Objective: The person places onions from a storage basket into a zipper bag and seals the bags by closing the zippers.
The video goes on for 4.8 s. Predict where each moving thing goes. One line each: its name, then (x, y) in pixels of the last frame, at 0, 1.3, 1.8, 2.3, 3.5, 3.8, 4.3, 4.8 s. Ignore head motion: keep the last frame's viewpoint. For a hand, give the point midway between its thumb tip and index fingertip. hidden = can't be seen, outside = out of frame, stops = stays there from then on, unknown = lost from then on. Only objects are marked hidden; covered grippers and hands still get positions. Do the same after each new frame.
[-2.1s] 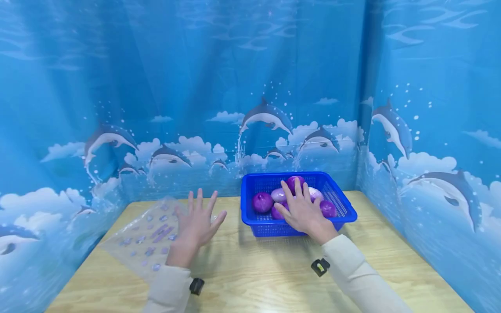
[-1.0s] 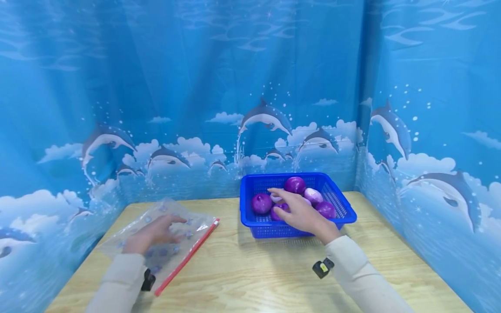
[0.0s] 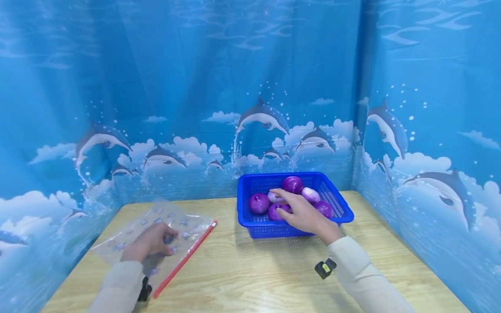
clear zipper bag with red seal: (154, 242) (168, 243) (180, 242) (188, 246) (194, 243) (191, 245) (186, 245) (195, 248)
left hand: (174, 245) (175, 228) (186, 228) (193, 231) (196, 226) (188, 225) (167, 222) (186, 227)
right hand: (272, 201) (266, 206) (253, 212) (241, 216) (225, 233) (229, 236) (238, 240) (235, 238)

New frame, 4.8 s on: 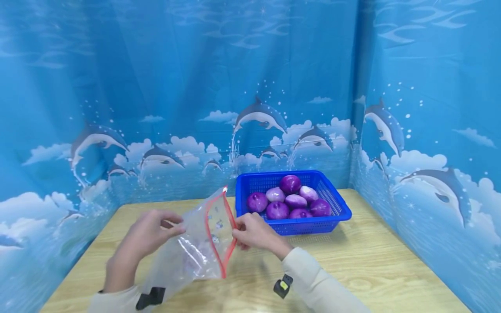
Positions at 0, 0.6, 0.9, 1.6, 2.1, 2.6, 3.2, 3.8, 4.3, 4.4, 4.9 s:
clear zipper bag with red seal: (194, 248) (204, 257) (207, 257) (205, 257) (205, 255) (203, 254) (200, 236) (191, 239) stops
left hand: (184, 227) (228, 212) (227, 216) (224, 222) (218, 223) (218, 220) (200, 205) (184, 195) (192, 205) stops
right hand: (233, 237) (229, 236) (230, 237) (228, 239) (232, 235) (229, 228) (233, 235) (232, 238) (229, 228) (229, 227) (228, 220)

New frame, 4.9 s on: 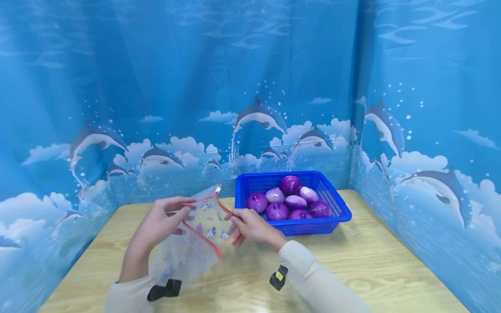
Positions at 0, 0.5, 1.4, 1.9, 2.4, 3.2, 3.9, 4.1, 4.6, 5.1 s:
right hand: (227, 221) (227, 217) (229, 214) (246, 199) (263, 201) (270, 209) (273, 205) (270, 207) (268, 208) (265, 204)

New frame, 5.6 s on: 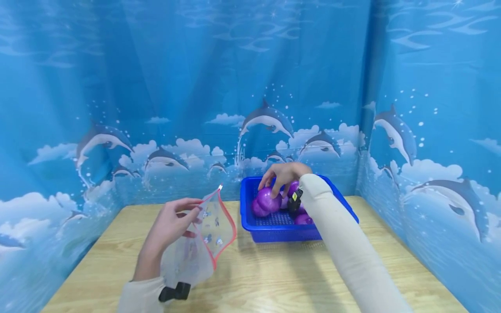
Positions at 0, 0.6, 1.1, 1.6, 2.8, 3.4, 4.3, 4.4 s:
clear zipper bag with red seal: (198, 241) (200, 237) (199, 237) (196, 235) (194, 230) stops
purple onion: (268, 200) (248, 192) (227, 201) (218, 208) (190, 235) stops
left hand: (200, 206) (199, 201) (197, 199) (193, 195) (184, 191) stops
right hand: (265, 194) (242, 189) (221, 198) (211, 205) (259, 188) (283, 189) (293, 187) (293, 187)

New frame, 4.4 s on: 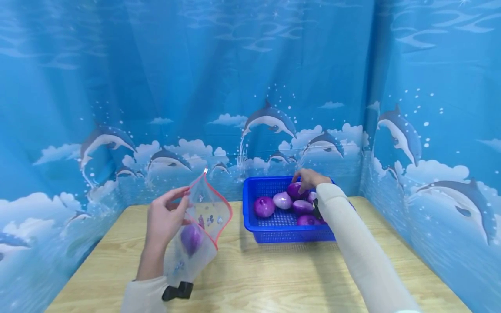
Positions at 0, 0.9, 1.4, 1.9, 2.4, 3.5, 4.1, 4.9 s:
dark purple onion: (297, 190) (296, 190) (296, 190) (296, 183) (270, 170) (219, 201) (211, 225) (203, 225)
right hand: (296, 188) (294, 188) (293, 189) (290, 182) (265, 169) (212, 202) (208, 200) (250, 186)

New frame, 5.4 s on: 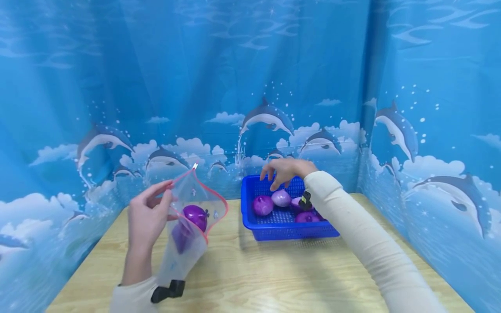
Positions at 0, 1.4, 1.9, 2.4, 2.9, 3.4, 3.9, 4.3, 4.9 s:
purple onion: (182, 237) (164, 257) (165, 262) (168, 263) stops
dark purple onion: (193, 220) (178, 241) (181, 243) (183, 246) stops
purple onion: (263, 205) (262, 205) (263, 206) (263, 208) (262, 209) (266, 202) (257, 183) (242, 182) (222, 195)
left hand: (170, 184) (168, 181) (177, 184) (182, 186) (181, 187) (182, 187) stops
right hand: (265, 186) (259, 201) (258, 203) (259, 204) (258, 206) (260, 200) (253, 180) (236, 180) (216, 193)

